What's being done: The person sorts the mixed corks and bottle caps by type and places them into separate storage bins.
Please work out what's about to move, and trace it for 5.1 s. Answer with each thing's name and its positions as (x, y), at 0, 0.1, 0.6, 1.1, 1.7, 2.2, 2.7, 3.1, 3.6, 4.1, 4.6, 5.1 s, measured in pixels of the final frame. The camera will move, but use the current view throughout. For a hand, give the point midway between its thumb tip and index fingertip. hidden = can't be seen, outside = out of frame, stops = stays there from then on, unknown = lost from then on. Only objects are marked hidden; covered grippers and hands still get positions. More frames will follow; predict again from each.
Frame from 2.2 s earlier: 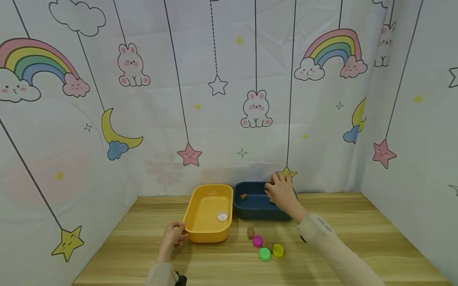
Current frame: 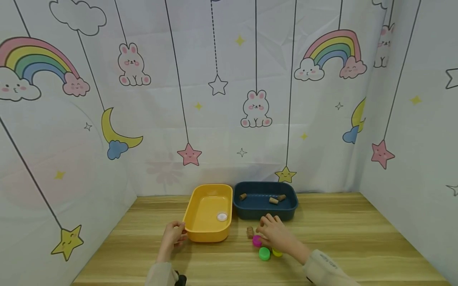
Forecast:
pink bottle cap: (258, 241) (258, 241) (258, 241) (257, 240) (257, 240) (257, 240) (258, 239) (257, 238) (255, 234) (251, 231) (245, 228) (236, 227)
right hand: (254, 235) (253, 235) (251, 237) (251, 240) (252, 240) (253, 240) (253, 239) (253, 238) (251, 234) (246, 231) (240, 227) (231, 225)

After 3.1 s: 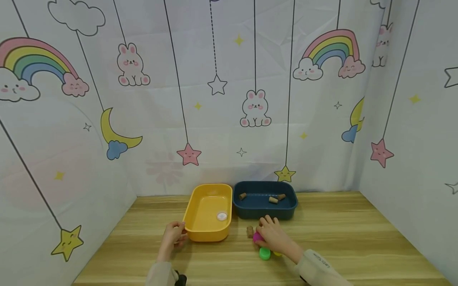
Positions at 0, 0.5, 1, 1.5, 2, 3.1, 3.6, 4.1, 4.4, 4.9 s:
pink bottle cap: (257, 238) (255, 234) (251, 231) (245, 227) (236, 226) (224, 219) (220, 214) (217, 210) (215, 208) (221, 225)
right hand: (253, 237) (251, 233) (246, 230) (239, 227) (231, 224) (219, 217) (215, 212) (212, 209) (212, 205) (215, 207)

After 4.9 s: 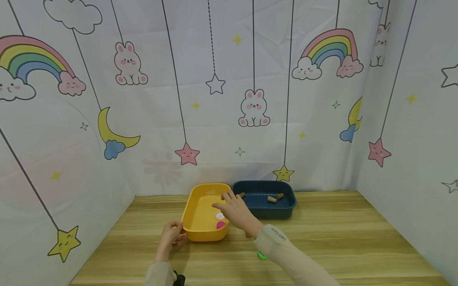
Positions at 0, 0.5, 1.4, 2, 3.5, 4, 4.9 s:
right hand: (214, 206) (215, 208) (220, 214) (227, 217) (242, 221) (242, 223) (242, 228)

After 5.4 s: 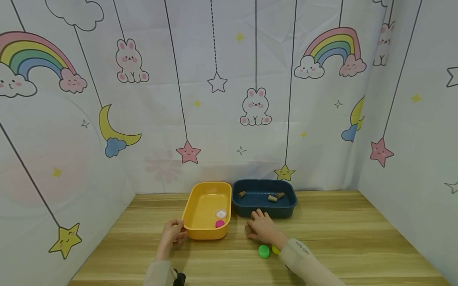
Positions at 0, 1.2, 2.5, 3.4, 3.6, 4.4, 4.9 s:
brown cork: (248, 230) (246, 228) (252, 215) (257, 200) (258, 196) (263, 188) (264, 184)
right hand: (243, 230) (241, 227) (247, 215) (252, 200) (253, 197) (258, 188) (260, 185)

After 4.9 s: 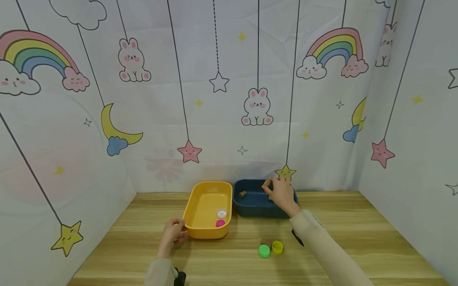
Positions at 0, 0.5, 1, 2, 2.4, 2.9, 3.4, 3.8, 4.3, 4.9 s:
brown cork: (267, 184) (269, 182) (248, 194) stops
right hand: (261, 185) (263, 183) (265, 182) (266, 185) (266, 187) (264, 190) (260, 195) (257, 201) (255, 211) (256, 222)

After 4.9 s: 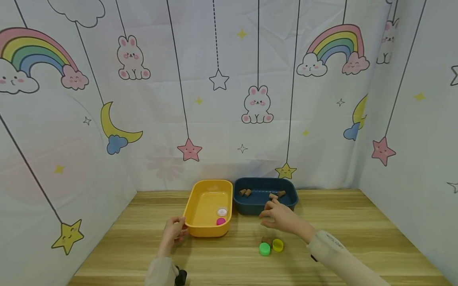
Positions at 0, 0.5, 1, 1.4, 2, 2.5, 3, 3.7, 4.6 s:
green bottle cap: (265, 249) (265, 249) (265, 249) (265, 249) (265, 249) (265, 248) (263, 244) (261, 235) (251, 223)
right hand: (256, 220) (257, 228) (257, 240) (257, 246) (258, 249) (258, 248) (257, 243) (254, 234) (245, 223)

